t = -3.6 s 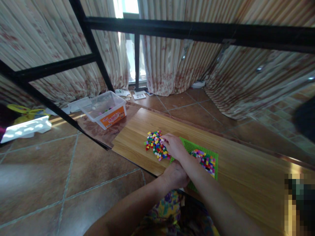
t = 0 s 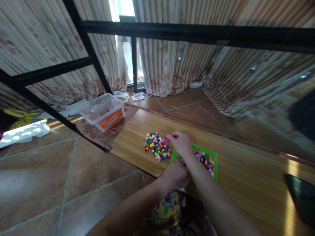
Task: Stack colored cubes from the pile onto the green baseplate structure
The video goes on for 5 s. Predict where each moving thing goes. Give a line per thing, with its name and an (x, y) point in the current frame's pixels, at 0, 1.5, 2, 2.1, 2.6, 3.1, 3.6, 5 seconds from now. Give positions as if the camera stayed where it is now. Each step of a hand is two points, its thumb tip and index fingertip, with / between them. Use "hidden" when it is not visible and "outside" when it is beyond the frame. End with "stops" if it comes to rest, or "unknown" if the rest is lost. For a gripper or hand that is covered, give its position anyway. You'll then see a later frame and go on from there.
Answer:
right hand: (167, 136)/(169, 138) (162, 144)/(159, 142) (161, 143)/(157, 141) (161, 143)/(156, 141) (166, 140)/(162, 139) (164, 148)/(164, 148) (169, 140)/(167, 141) (166, 142)/(160, 141)

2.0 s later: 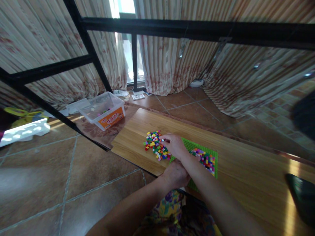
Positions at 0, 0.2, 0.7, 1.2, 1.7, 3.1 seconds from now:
left hand: (193, 172)/(198, 159) (193, 174)/(197, 159) (194, 173)/(200, 160) (197, 176)/(202, 165) (197, 175)/(201, 167) (196, 176)/(203, 165)
right hand: (162, 142)/(158, 140) (162, 142)/(156, 140) (167, 139)/(162, 138) (164, 147)/(165, 147) (169, 139)/(167, 140) (167, 141)/(160, 140)

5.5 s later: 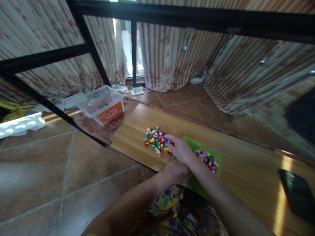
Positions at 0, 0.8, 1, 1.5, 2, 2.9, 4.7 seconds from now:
right hand: (167, 144)/(162, 140) (168, 142)/(166, 141) (168, 141)/(167, 142) (168, 139)/(167, 140) (166, 139)/(163, 138) (169, 137)/(164, 135) (154, 133)/(151, 129)

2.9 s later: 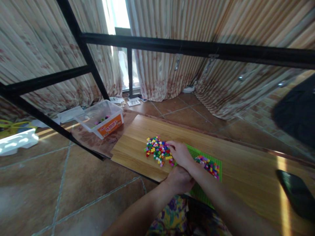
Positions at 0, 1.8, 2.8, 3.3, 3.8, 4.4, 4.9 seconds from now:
small light purple brick: hidden hidden hidden hidden hidden (163, 143) (190, 155)
right hand: (170, 146)/(165, 144) (155, 143)/(152, 139) (161, 142)/(160, 140) (160, 143)/(159, 144) (159, 143)/(158, 145) (165, 141)/(159, 140) (193, 155)/(187, 151)

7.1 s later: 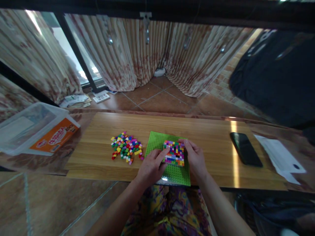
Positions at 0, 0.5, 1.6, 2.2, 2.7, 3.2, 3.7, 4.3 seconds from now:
left hand: (166, 164)/(169, 149) (166, 165)/(169, 149) (165, 165)/(169, 151) (166, 164)/(168, 150) (167, 160)/(160, 142) (167, 159)/(163, 142) (166, 159)/(163, 144) (167, 159)/(163, 145)
right hand: (183, 141)/(178, 142) (182, 140)/(176, 144) (166, 140)/(163, 143) (164, 140)/(162, 143) (177, 137)/(174, 135) (183, 138)/(177, 135) (174, 149)/(177, 136) (169, 148)/(175, 135)

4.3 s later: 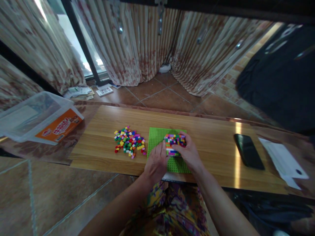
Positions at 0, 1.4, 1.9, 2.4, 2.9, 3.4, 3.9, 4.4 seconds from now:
long yellow brick: (141, 147) (138, 149) (146, 146) (155, 143) (181, 138) (175, 138) stops
right hand: (173, 144)/(179, 133) (142, 146)/(139, 135) (136, 146)/(133, 143) (154, 145)/(153, 145) (183, 140)/(181, 139) (176, 140)/(173, 141) (178, 139)/(174, 140) (185, 133)/(181, 132)

